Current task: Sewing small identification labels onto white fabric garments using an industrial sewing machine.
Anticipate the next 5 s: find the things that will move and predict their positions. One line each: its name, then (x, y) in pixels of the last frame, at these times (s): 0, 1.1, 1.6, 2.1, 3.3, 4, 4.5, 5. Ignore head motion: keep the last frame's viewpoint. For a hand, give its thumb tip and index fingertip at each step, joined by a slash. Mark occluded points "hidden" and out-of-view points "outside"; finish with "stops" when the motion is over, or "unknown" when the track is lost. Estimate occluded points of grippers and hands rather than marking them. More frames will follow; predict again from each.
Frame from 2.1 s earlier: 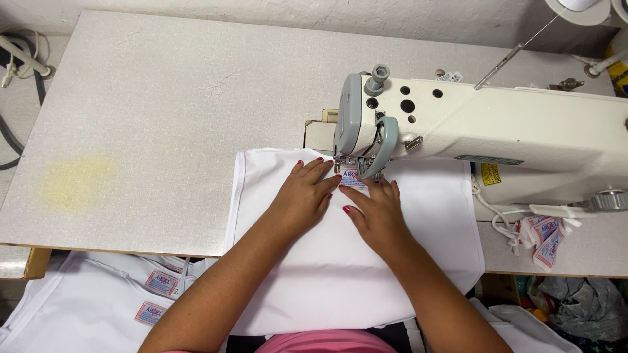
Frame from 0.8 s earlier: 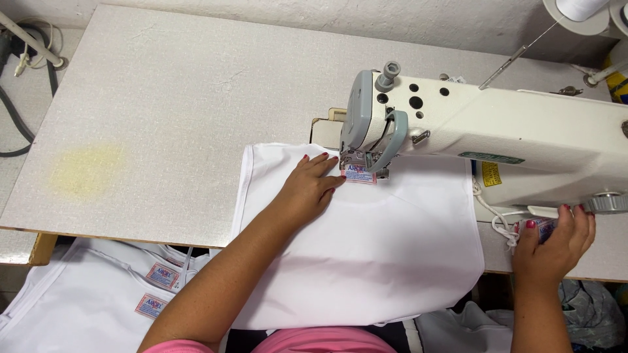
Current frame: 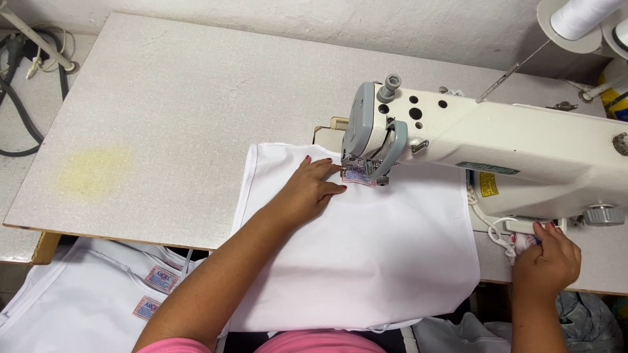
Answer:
white sleeveless garment: (355, 243) (357, 247) (358, 251) (346, 275) (334, 273) (331, 274) (336, 276) (337, 276)
blue thread snips: (470, 179) (470, 179) (470, 179) (470, 179) (408, 245) (339, 227) (389, 229) (365, 233)
left hand: (331, 190)/(346, 188) (331, 195)/(347, 184) (329, 211)/(346, 200) (323, 237)/(333, 229) (319, 202)/(342, 202) (319, 202)/(344, 200) (347, 231)/(343, 218) (341, 225)/(339, 222)

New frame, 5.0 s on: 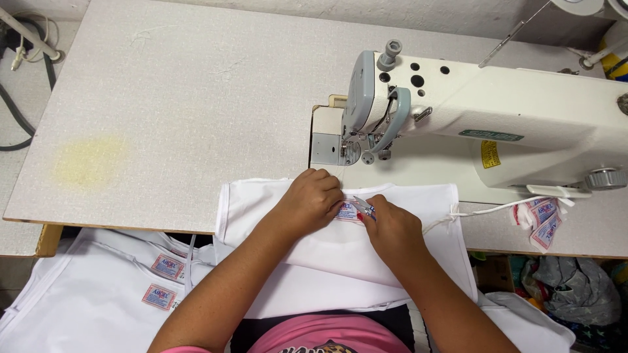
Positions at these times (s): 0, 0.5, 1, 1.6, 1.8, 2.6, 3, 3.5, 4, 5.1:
white sleeveless garment: (339, 251) (333, 250) (336, 250) (338, 252) (337, 253) (334, 258) (326, 260) stops
blue thread snips: (365, 208) (346, 214) (391, 204) (378, 206) (372, 205) (377, 265) (377, 257) (360, 229) (355, 231) hidden
left hand: (340, 201)/(339, 198) (336, 193)/(333, 194) (331, 180)/(338, 173) (358, 186)/(359, 190) (358, 184)/(358, 188) (335, 174)/(352, 166) (349, 211)/(344, 214) (354, 205)/(346, 210) (342, 192)/(340, 198) (334, 189)/(330, 195)
right hand: (368, 214)/(373, 204) (348, 216)/(351, 210) (382, 207)/(387, 196) (379, 206)/(379, 207) (376, 204)/(377, 206) (387, 258)/(380, 259) (370, 255)/(378, 255) (364, 228)/(371, 246) (354, 233)/(362, 242) (340, 215)/(345, 231)

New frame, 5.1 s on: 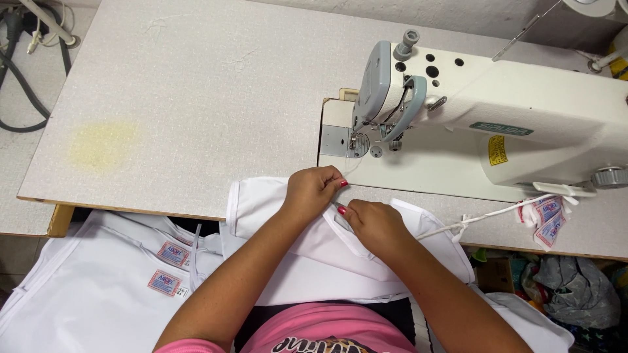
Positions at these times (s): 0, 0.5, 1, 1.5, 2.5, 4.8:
white sleeveless garment: (334, 250) (346, 253) (335, 250) (335, 250) (335, 250) outside
blue thread snips: hidden (465, 155) (477, 166) stops
left hand: (343, 179)/(339, 185) (339, 183)/(337, 186) (347, 177)/(341, 175) (320, 126)/(320, 131) (342, 112)/(334, 90) outside
right hand: (348, 205)/(352, 221) (457, 166)/(471, 141) (356, 158)/(347, 156) (359, 158)/(345, 151) (350, 165)/(343, 146) outside

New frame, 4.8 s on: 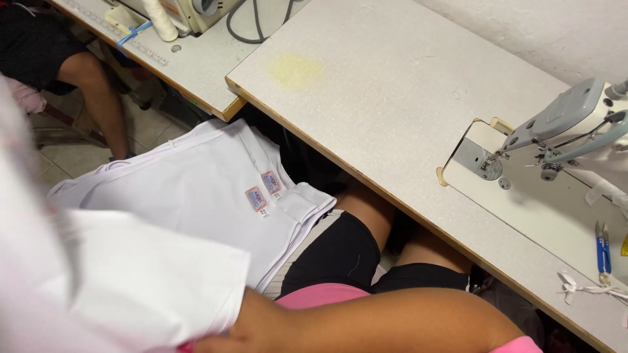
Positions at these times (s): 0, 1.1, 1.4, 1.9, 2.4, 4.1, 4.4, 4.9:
white sleeveless garment: (108, 275) (299, 179) stops
white sleeveless garment: hidden outside outside outside outside outside (459, 241) (433, 201)
left hand: (57, 47)/(49, 39) (364, 248)/(373, 233) (365, 242)/(373, 228) (397, 255)/(403, 247) outside (441, 298)/(455, 274) (315, 164)/(324, 141) (335, 172)/(311, 157)
right hand: (184, 342)/(159, 319) outside outside outside outside unknown

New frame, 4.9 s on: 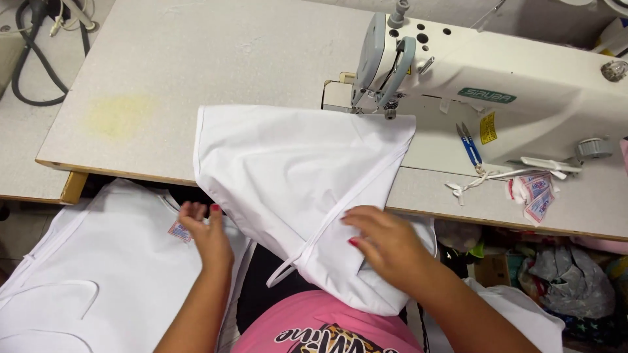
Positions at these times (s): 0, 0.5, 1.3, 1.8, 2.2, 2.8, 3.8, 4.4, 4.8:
white sleeveless garment: (309, 196) (281, 231) (314, 254) (318, 266) (318, 268) (324, 268) (311, 231) (326, 213) (327, 209)
left hand: (219, 205)/(187, 202) (137, 228)/(154, 215) (237, 198)/(233, 193) (213, 272)/(221, 269) (228, 297)/(232, 292) (237, 301)/(240, 303) (147, 200)/(171, 198) (234, 141)/(242, 122) (314, 170)/(307, 147)
right hand: (355, 235)/(347, 221) (447, 282)/(429, 286) (420, 208)/(423, 205) (430, 291)/(424, 296) (410, 318)/(404, 318) (438, 256)/(423, 246) (511, 199)/(525, 210) (422, 157)/(418, 143) (363, 179)/(372, 152)

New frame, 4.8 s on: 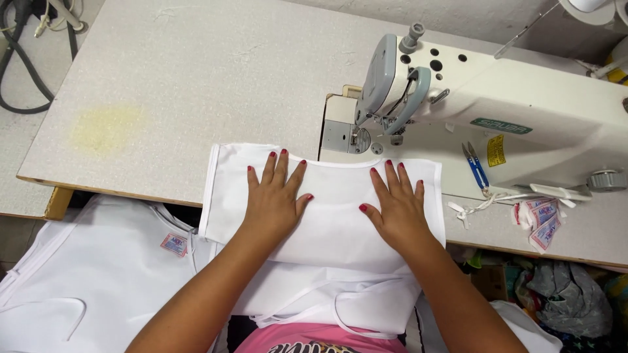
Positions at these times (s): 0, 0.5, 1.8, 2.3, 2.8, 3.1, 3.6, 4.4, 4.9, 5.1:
white sleeveless garment: (324, 235) (316, 224) (320, 211) stops
small red and blue label: hidden hidden (569, 236) (367, 262) (337, 221) (338, 244) (341, 228) (339, 229) (329, 173) (333, 167)
left hand: (310, 193)/(303, 167) (313, 173)/(302, 144) (399, 349)/(404, 322) (357, 236)/(379, 234) (339, 227)/(333, 210) (331, 223)/(329, 225) (330, 217)/(340, 208) (338, 217)/(339, 218) (338, 166)/(339, 165) (342, 160)/(341, 156)
right hand: (362, 203)/(372, 173) (358, 187)/(374, 157) (562, 255)/(563, 246) (385, 253)/(380, 257) (356, 219)/(353, 218) (352, 223)/(358, 221) (349, 225)/(347, 214) (349, 221)/(345, 217) (378, 170)/(369, 166) (363, 172)/(351, 166)

